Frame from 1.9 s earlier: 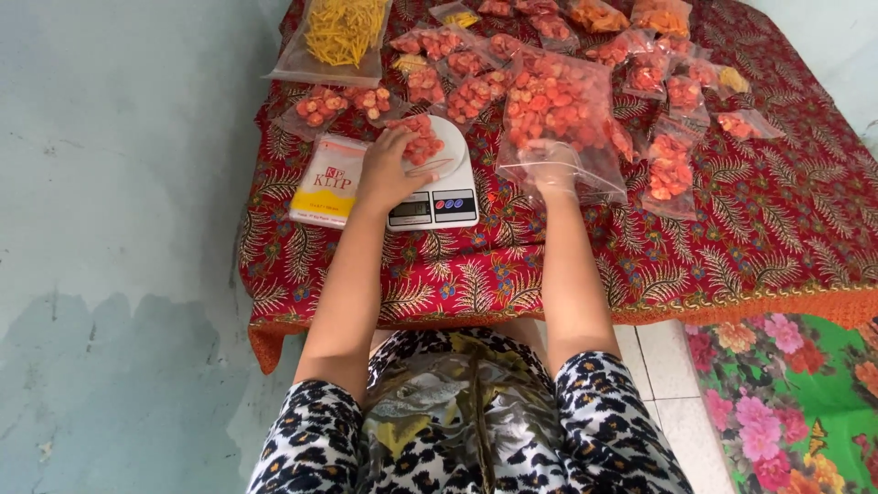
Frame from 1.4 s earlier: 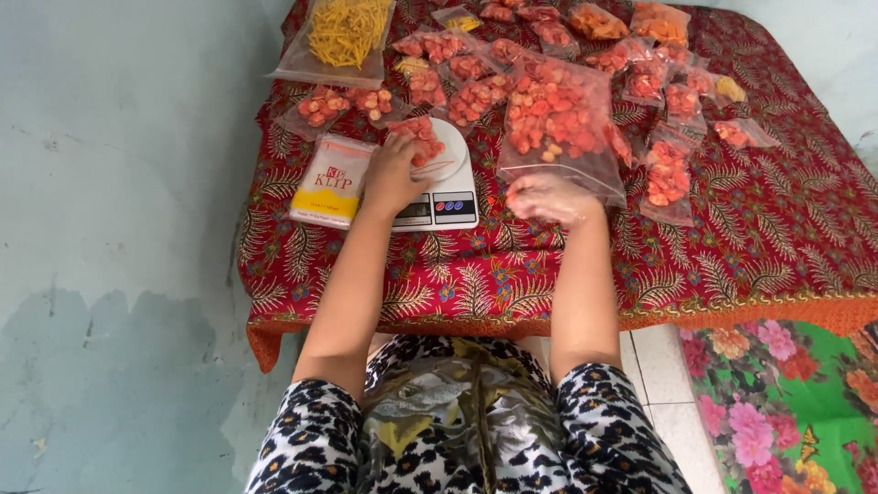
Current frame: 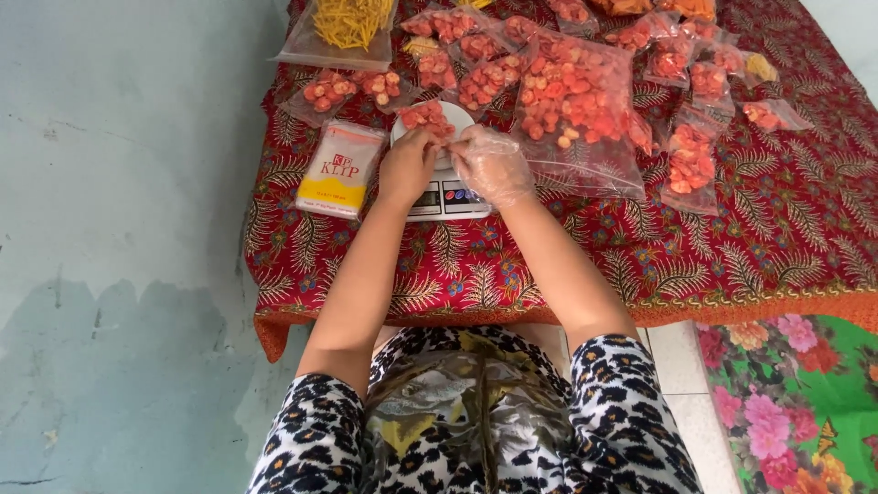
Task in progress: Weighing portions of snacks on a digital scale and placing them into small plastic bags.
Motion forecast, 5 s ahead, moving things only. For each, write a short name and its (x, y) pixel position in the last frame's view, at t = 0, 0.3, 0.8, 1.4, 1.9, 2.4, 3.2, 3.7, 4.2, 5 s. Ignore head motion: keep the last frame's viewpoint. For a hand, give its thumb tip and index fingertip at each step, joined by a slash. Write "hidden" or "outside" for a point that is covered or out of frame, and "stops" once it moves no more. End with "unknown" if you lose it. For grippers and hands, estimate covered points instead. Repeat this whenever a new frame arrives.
left hand: (433, 146)/(435, 145) (433, 136)/(438, 132) (435, 138)/(433, 127) (444, 156)/(436, 140) (439, 156)/(438, 153) (442, 156)/(442, 150) (424, 134)/(405, 100) (424, 136)/(409, 103) (418, 132)/(397, 94) (413, 117)/(413, 113)
right hand: (457, 155)/(459, 152) (483, 145)/(475, 143) (558, 117)/(554, 110) (467, 167)/(464, 168) (469, 170)/(462, 164) (469, 174)/(457, 155) (495, 157)/(486, 153) (498, 155)/(491, 148) (503, 154)/(494, 145) (467, 180)/(464, 181)

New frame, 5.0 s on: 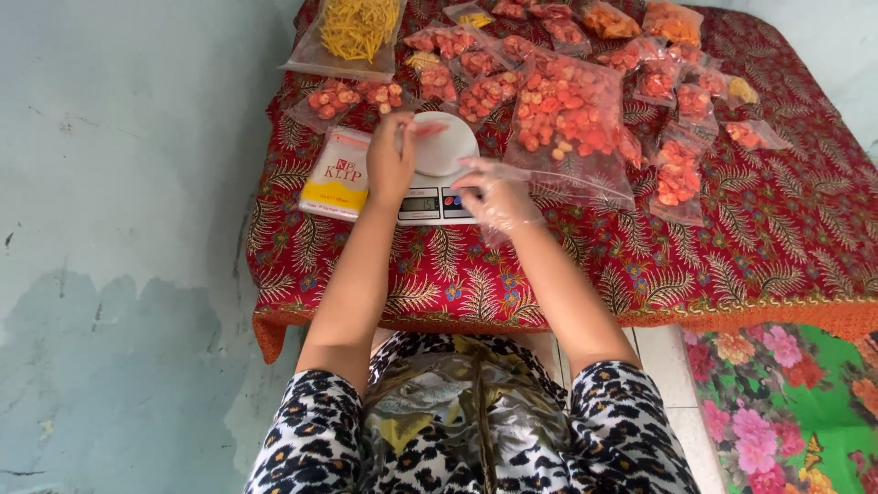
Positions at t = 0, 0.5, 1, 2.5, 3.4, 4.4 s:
small zip bag of red snacks: (423, 133) (412, 146) (422, 146) (430, 150) (430, 153) (430, 158)
left hand: (413, 126)/(412, 123) (381, 117)/(382, 115) (419, 155)/(386, 94) (422, 146)/(418, 118) (429, 156)/(426, 144) (428, 160)/(425, 144)
right hand: (463, 188)/(460, 189) (454, 203)/(449, 201) (450, 204)/(450, 203) (464, 134)/(461, 123) (465, 132)/(464, 127) (462, 137)/(461, 134)

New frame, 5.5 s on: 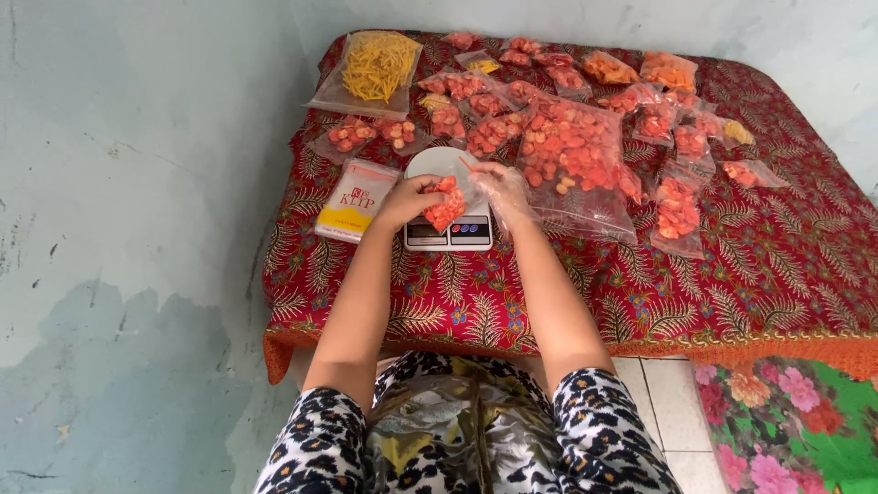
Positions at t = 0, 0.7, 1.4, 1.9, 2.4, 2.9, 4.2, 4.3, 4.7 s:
small zip bag of red snacks: (447, 199) (448, 203) (455, 185) (446, 176) (456, 166) (590, 143) (647, 162) stops
white and yellow KLIP bag pack: (357, 200) (357, 200) (357, 200) (357, 200) (357, 200) (357, 200) (360, 194) (363, 194) (407, 180)
left hand: (446, 202)/(445, 185) (449, 205)/(448, 189) (445, 189)/(441, 179) (434, 168)/(433, 174) (394, 151)/(388, 150) (385, 149)/(377, 147) (400, 183)/(340, 142) (402, 199)/(341, 148) (425, 190)/(377, 125)
right hand: (467, 174)/(468, 170) (467, 175)/(469, 174) (469, 172)/(471, 165) (449, 192)/(453, 190) (469, 173)/(472, 165) (602, 133)/(610, 143) (522, 157)/(528, 150) (516, 160)/(521, 153) (510, 162)/(510, 156)

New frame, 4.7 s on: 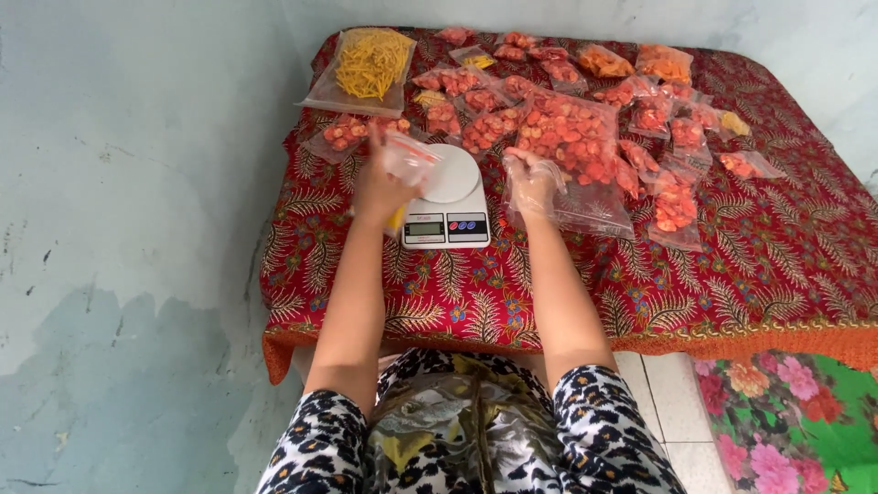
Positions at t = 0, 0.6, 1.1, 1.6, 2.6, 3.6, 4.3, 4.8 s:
white and yellow KLIP bag pack: (398, 178) (437, 196) (435, 199) (438, 201) (438, 199) (437, 196) (364, 195) (358, 195)
empty clear zip bag with red strip: hidden hidden hidden hidden hidden (473, 176) (501, 160) (478, 162)
left hand: (420, 188)/(369, 123) (458, 224)/(441, 143) (459, 227)/(442, 146) (457, 230)/(452, 153) (457, 228)/(450, 152) (452, 227)/(448, 157) (402, 183)/(375, 140) (458, 185)/(459, 162)
right hand: (504, 157)/(505, 151) (477, 172)/(476, 165) (469, 187)/(467, 167) (467, 183)/(467, 166) (471, 176)/(475, 168) (477, 171)/(478, 173) (533, 145)/(533, 154) (488, 153)/(489, 154)

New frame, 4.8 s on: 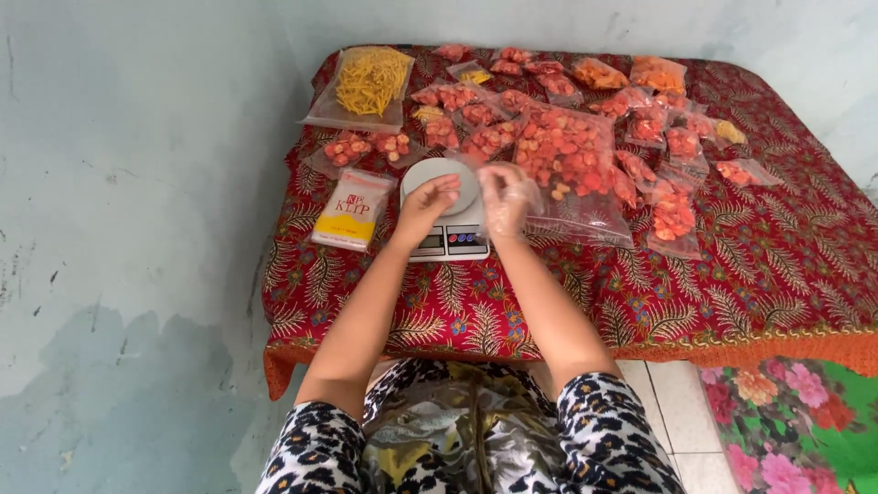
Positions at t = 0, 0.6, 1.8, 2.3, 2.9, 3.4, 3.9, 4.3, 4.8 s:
empty clear zip bag with red strip: (473, 176) (460, 172) (459, 190) stops
left hand: (454, 198)/(455, 176) (443, 188)/(440, 180) (443, 194)/(439, 170) (465, 216)/(466, 208) (458, 217)/(459, 213) (461, 217)/(458, 218) (467, 211)/(461, 207) (456, 199)/(452, 181) (454, 200)/(457, 194)
right hand: (483, 167)/(484, 168) (448, 198)/(451, 189) (453, 188)/(460, 171) (461, 216)/(461, 170) (460, 216)/(458, 162) (463, 219)/(453, 166) (464, 202)/(456, 176) (454, 188)/(466, 191) (455, 199)/(458, 179)

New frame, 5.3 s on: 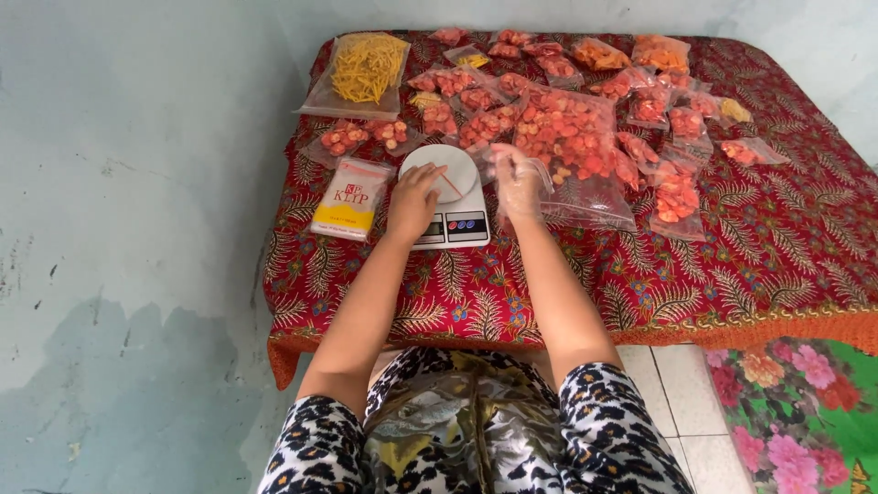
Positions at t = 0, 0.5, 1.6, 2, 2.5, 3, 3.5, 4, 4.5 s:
left hand: (437, 189)/(446, 168) (447, 200)/(453, 191) (442, 179)/(441, 173) (447, 181)/(442, 179) (448, 184)/(443, 174) stops
right hand: (498, 154)/(488, 144) (497, 161)/(483, 152) (450, 190)/(452, 180) (456, 188)/(454, 183) (452, 192)/(451, 186) (451, 191)/(451, 184) (451, 188)/(449, 184) (448, 196)/(446, 179) (453, 187)/(446, 180)

